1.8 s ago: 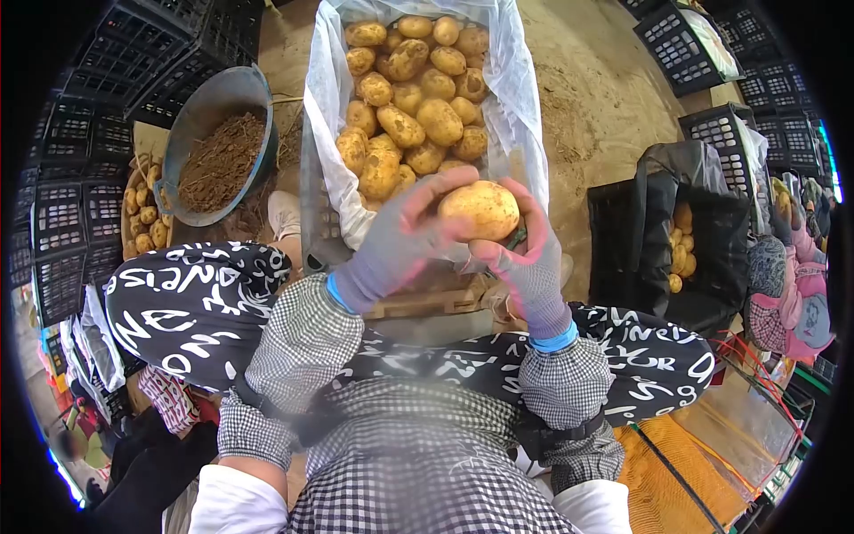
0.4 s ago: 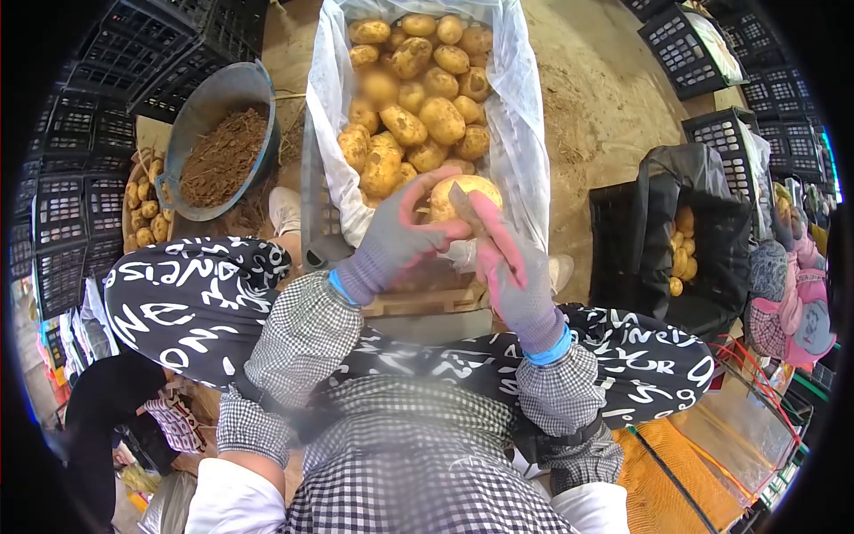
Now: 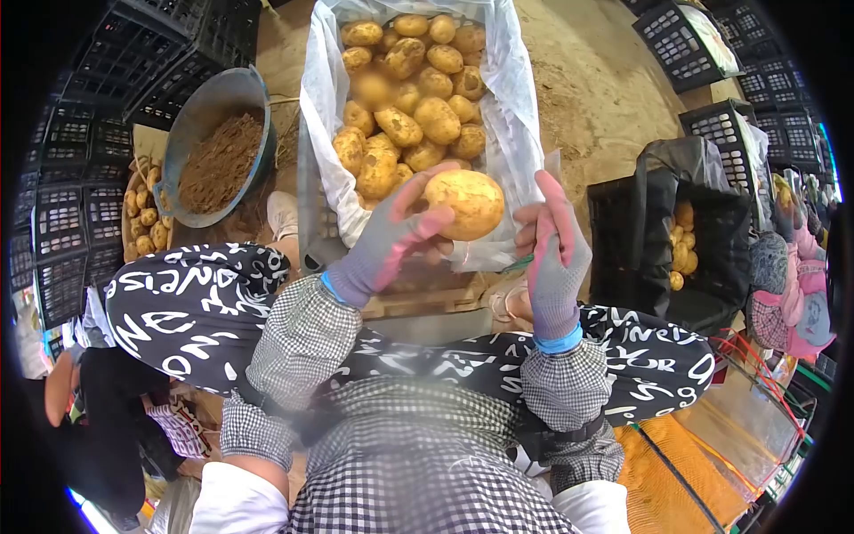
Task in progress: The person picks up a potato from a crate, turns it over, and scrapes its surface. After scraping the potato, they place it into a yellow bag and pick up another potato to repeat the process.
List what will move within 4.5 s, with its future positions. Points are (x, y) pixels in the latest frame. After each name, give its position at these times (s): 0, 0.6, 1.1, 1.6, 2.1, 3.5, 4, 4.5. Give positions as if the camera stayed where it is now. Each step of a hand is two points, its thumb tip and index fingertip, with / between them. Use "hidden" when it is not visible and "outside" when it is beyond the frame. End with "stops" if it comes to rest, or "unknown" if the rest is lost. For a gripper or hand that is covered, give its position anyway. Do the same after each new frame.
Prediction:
oval yellow potato: (463, 204) (681, 216) hidden hidden hidden hidden hidden hidden
speckled yellow potato: hidden hidden hidden (407, 192) (441, 221) (551, 194) (550, 195) (584, 200)
small knife with green cord: (552, 174) (656, 235) (657, 214) (586, 222) (479, 238) (572, 167) (569, 167) (562, 237)
left hand: (453, 211)/(454, 172) (380, 219)/(367, 208) (388, 187)/(385, 185) (409, 210)/(411, 172) (416, 203)/(442, 190) (363, 229)/(363, 220) (380, 220)/(388, 203) (383, 216)/(382, 207)
right hand: (538, 212)/(545, 176) (692, 223)/(684, 204) (659, 206)/(659, 184) (535, 212)/(543, 172) (436, 251)/(453, 195) (562, 209)/(558, 178) (562, 209)/(551, 184) (615, 215)/(572, 179)

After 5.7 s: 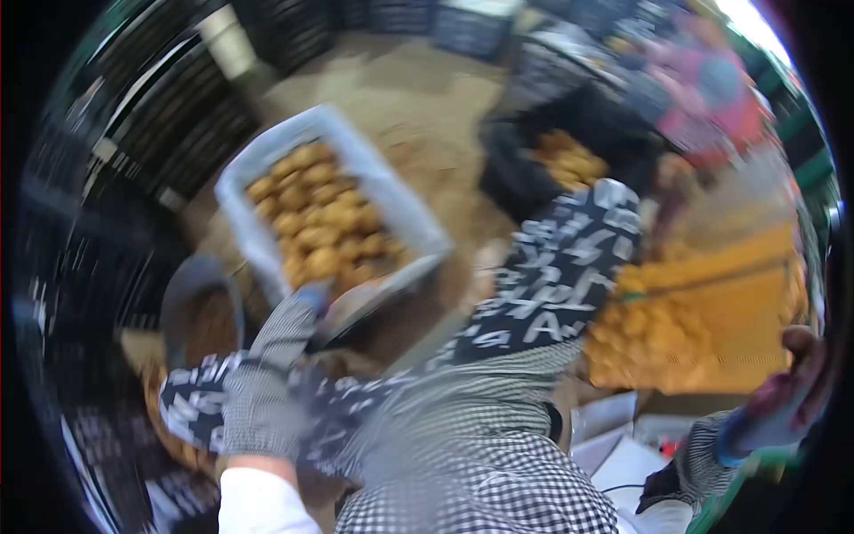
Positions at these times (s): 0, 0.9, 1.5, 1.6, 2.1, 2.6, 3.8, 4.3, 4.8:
round yellow potato: hidden hidden hidden hidden hidden (338, 238) (360, 249) stops
small knife with green cord: hidden hidden hidden hidden hidden hidden (384, 243) (382, 243) (383, 264)
left hand: (335, 294)/(339, 283) (329, 247)/(333, 224) (364, 276)/(355, 274) (369, 298)/(363, 304) (351, 297)/(342, 287) (353, 250)/(333, 223) (344, 256)/(343, 243) (332, 251)/(337, 243) (364, 260)/(346, 237)
right hand: (818, 348)/(819, 319) (372, 233)/(368, 199) (666, 76)/(663, 69) (570, 77)/(562, 68) (428, 140)/(420, 132) (384, 219)/(379, 211) (369, 271)/(365, 228) (369, 271)/(359, 227) (375, 230)/(362, 244)

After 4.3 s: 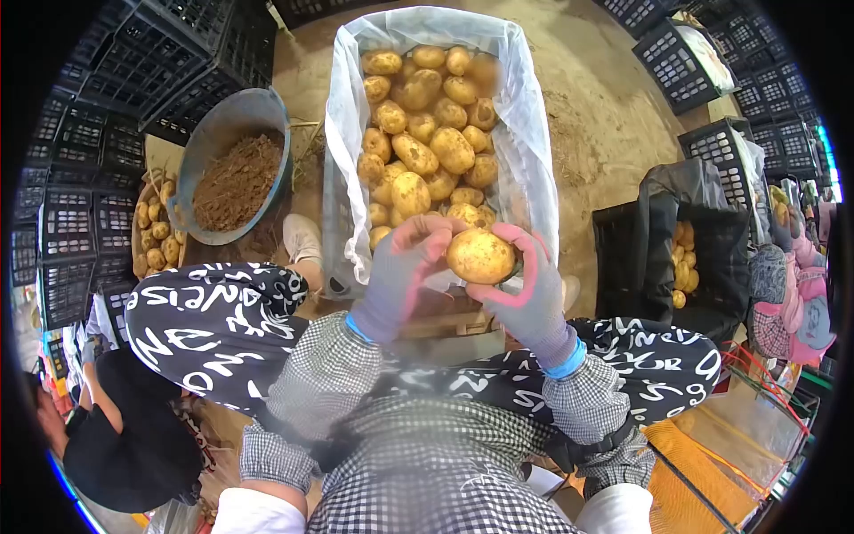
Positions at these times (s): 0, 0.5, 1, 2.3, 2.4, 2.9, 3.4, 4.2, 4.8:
round yellow potato: (480, 255) (480, 256) (486, 254) (470, 256) (466, 250) (460, 256) (454, 254) (458, 255) (445, 250)
small knife with green cord: (515, 271) (500, 296) (521, 213) (509, 275) (508, 278) hidden hidden hidden (502, 196)
left hand: (450, 242)/(457, 224) (484, 282)/(475, 229) (452, 263)/(458, 260) (470, 295)/(460, 221) (470, 288)/(456, 215) (467, 294)/(451, 220) (462, 291)/(446, 219) (464, 292)/(448, 225) (431, 260)/(445, 223)
right hand: (475, 286)/(502, 230) (522, 254)/(485, 245) (499, 271)/(496, 222) (509, 232)/(488, 222) (516, 228)/(492, 221) (502, 242)/(502, 224) (485, 255)/(483, 242) (491, 237)/(482, 219) (507, 241)/(500, 208)

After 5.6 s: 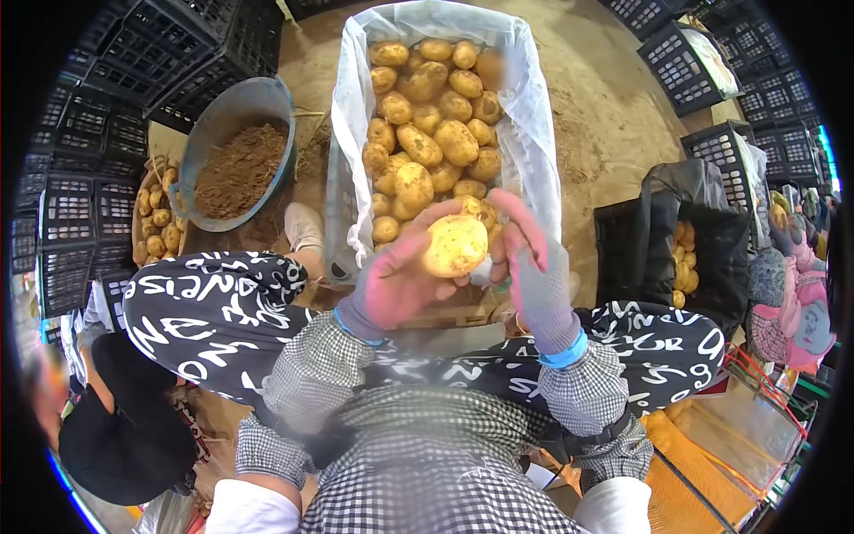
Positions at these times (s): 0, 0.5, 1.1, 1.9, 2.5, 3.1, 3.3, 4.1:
round yellow potato: (454, 246) (426, 236) (483, 244) (694, 250) hidden hidden hidden hidden
yellow potato: hidden hidden hidden hidden hidden (494, 231) (477, 242) (459, 227)
small knife with green cord: (512, 187) (470, 261) (525, 214) (679, 231) (661, 227) (539, 209) (516, 212) hidden
left hand: (420, 231)/(456, 207) (387, 228)/(420, 189) (455, 243)/(466, 212) (426, 168)/(430, 158) (401, 229)/(401, 209) (477, 243)/(480, 220) (464, 236)/(486, 234) (456, 226)/(458, 212)
right hand: (512, 229)/(496, 207) (510, 282)/(479, 292) (466, 279)/(489, 210) (709, 258)/(689, 232) (676, 233)/(664, 209) (502, 248)/(507, 205) (481, 255)/(501, 211) (485, 229)/(473, 222)

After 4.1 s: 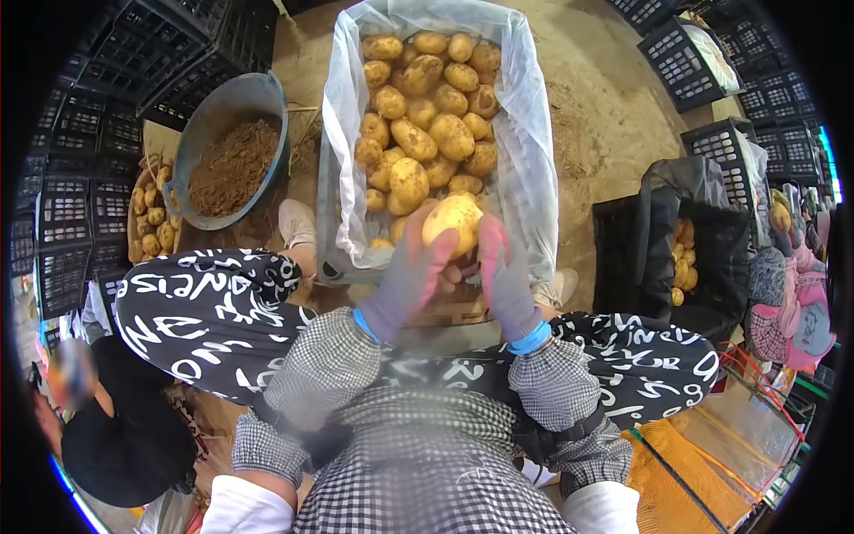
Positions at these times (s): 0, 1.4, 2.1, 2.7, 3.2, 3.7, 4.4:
yellow potato: (452, 226) (462, 230) (469, 229) (460, 237) (443, 225) (517, 221) hidden
small knife with green cord: hidden (520, 199) (511, 197) (526, 210) (451, 235) (510, 264) (662, 234)
left hand: (449, 225)/(451, 210) (460, 235)/(457, 199) (469, 271)/(464, 194) (460, 256)/(459, 200) (454, 254)/(442, 199) (514, 188)/(525, 165) (405, 234)/(398, 223)
right hand: (478, 228)/(467, 220) (455, 266)/(484, 201) (486, 244)/(479, 206) (471, 260)/(484, 200) (470, 270)/(458, 223) (542, 218)/(505, 202) (681, 243)/(664, 213)

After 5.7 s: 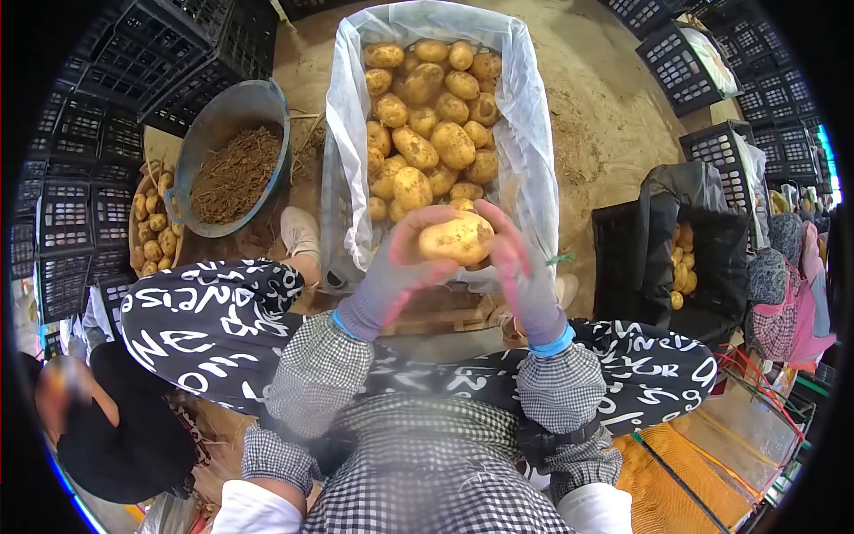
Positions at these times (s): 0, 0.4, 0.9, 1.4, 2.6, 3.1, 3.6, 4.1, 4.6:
oblong yellow potato: (456, 239) (464, 249) (444, 234) (427, 235) (452, 237) (447, 239) (470, 250) (695, 266) hidden
large yellow potato: (412, 190) (412, 190) (412, 190) (412, 190) (412, 190) (412, 190) (412, 190) (412, 190) (450, 212)
small knife with green cord: hidden hidden (486, 218) (462, 212) (487, 230) (478, 222) (480, 218) (679, 260) hidden
left hand: (452, 268)/(449, 208) (477, 280)/(464, 216) (449, 253)/(442, 207) (397, 219)/(435, 216) (431, 216)/(462, 221) (427, 218)/(457, 211) (453, 240)/(458, 212) (414, 245)/(413, 240) (467, 230)/(456, 187)
right hand: (488, 249)/(482, 209) (492, 240)/(490, 215) (497, 251)/(502, 204) (480, 236)/(476, 204) (501, 256)/(498, 220) (501, 246)/(486, 214) (485, 245)/(466, 228) (694, 270)/(689, 248) (519, 236)/(530, 204)

